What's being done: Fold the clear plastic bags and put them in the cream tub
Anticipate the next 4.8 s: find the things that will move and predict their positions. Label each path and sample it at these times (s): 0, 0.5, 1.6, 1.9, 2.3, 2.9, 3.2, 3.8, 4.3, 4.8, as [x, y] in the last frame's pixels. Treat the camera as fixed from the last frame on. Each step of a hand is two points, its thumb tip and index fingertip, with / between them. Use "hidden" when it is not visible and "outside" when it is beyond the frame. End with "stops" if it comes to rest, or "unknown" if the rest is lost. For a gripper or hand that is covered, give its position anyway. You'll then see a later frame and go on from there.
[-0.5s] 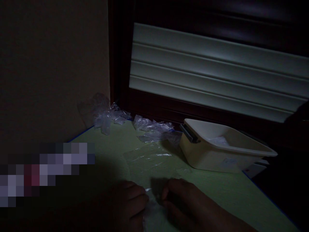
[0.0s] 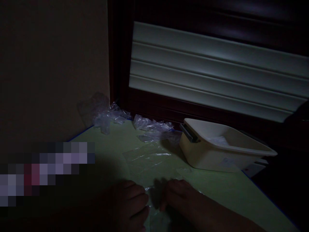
clear plastic bag: [154, 188] [155, 188] [154, 187] [155, 185] [152, 185] [155, 187] [157, 189] [162, 194] [162, 192] [162, 190]
left hand: [148, 221]/[146, 213] [149, 221]/[147, 217] [154, 222]/[148, 217] [156, 219]/[157, 219] [153, 219]/[148, 222] [147, 215]/[145, 215] [154, 228]/[153, 217] [145, 225]/[154, 218] [145, 227]/[152, 223] [149, 231]/[148, 230]
right hand: [167, 218]/[156, 212] [158, 230]/[158, 207] [160, 197]/[163, 201] [161, 197]/[159, 199] [156, 201]/[149, 201] [165, 190]/[154, 189] [166, 195]/[156, 202] [178, 227]/[165, 224] outside [176, 221]/[176, 223]

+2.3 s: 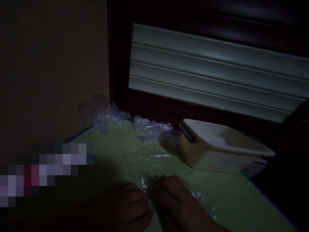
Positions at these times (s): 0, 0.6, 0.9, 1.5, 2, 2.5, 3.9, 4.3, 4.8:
clear plastic bag: [152, 186] [154, 187] [156, 190] [161, 195] [161, 193] [161, 190] [162, 190] [162, 189] [160, 196]
left hand: [152, 220]/[147, 223] [146, 215]/[144, 216] [153, 228]/[152, 218] [144, 225]/[153, 219] [144, 227]/[151, 224] [148, 231]/[147, 230] [150, 229]/[150, 229] [151, 225]/[152, 230] outside/[148, 231]
right hand: [155, 201]/[148, 202] [164, 191]/[153, 190] [165, 195]/[155, 203] [177, 228]/[164, 225] outside [175, 221]/[174, 223] [163, 226]/[148, 208] [159, 231]/[149, 223] [176, 201]/[164, 192]

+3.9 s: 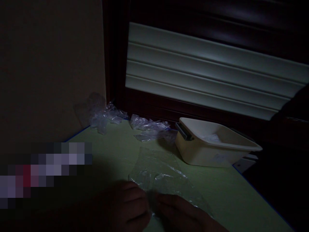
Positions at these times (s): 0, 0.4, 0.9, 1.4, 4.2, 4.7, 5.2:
clear plastic bag: [159, 186] [159, 185] [158, 191] [154, 191] stops
left hand: [148, 222]/[148, 222] [149, 218]/[150, 223] outside/[147, 225] [147, 227]/[148, 230] unknown
right hand: [160, 219]/[146, 203] [157, 224]/[147, 217] [173, 195]/[161, 188] [172, 212]/[157, 199] [163, 208]/[164, 209] outside/[158, 225] [176, 223]/[165, 229]

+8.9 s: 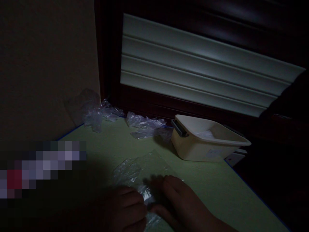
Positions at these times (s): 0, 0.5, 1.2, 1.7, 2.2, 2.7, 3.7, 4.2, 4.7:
left hand: [146, 220]/[143, 225] [145, 215]/[146, 226] [145, 226]/[145, 226] [128, 170]/[128, 180] [137, 206]/[130, 205] [136, 199]/[129, 202] [127, 165]/[130, 159] [126, 165]/[127, 159] [124, 165]/[128, 167]
right hand: [150, 211]/[148, 191] [162, 211]/[160, 188] [181, 198]/[169, 195] [180, 188]/[171, 188] [172, 191]/[160, 194] [174, 188]/[160, 188] [167, 160]/[168, 165] [171, 159]/[172, 164] [165, 162]/[163, 159]

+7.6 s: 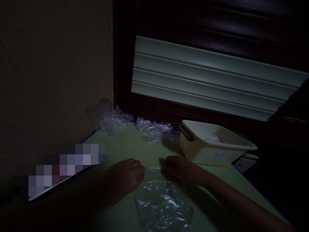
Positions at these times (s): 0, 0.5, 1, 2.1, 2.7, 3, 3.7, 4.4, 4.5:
clear plastic bag: [162, 200] [163, 199] [162, 197] [159, 192] [161, 193] [161, 193] [156, 194] [157, 191] [157, 190]
left hand: [140, 174]/[142, 179] [137, 173]/[141, 178] [142, 175]/[146, 166] [142, 169]/[142, 174] [142, 173]/[144, 181] [139, 174]/[145, 182] [140, 174]/[144, 183] [149, 194]/[154, 193] [149, 193]/[154, 191]
right hand: [167, 170]/[169, 173] [175, 168]/[176, 170] [179, 164]/[178, 165] [174, 172]/[175, 154] [187, 180]/[176, 177] [191, 178]/[178, 176] [164, 226]/[155, 186] [170, 211]/[160, 184] [171, 211]/[160, 181]

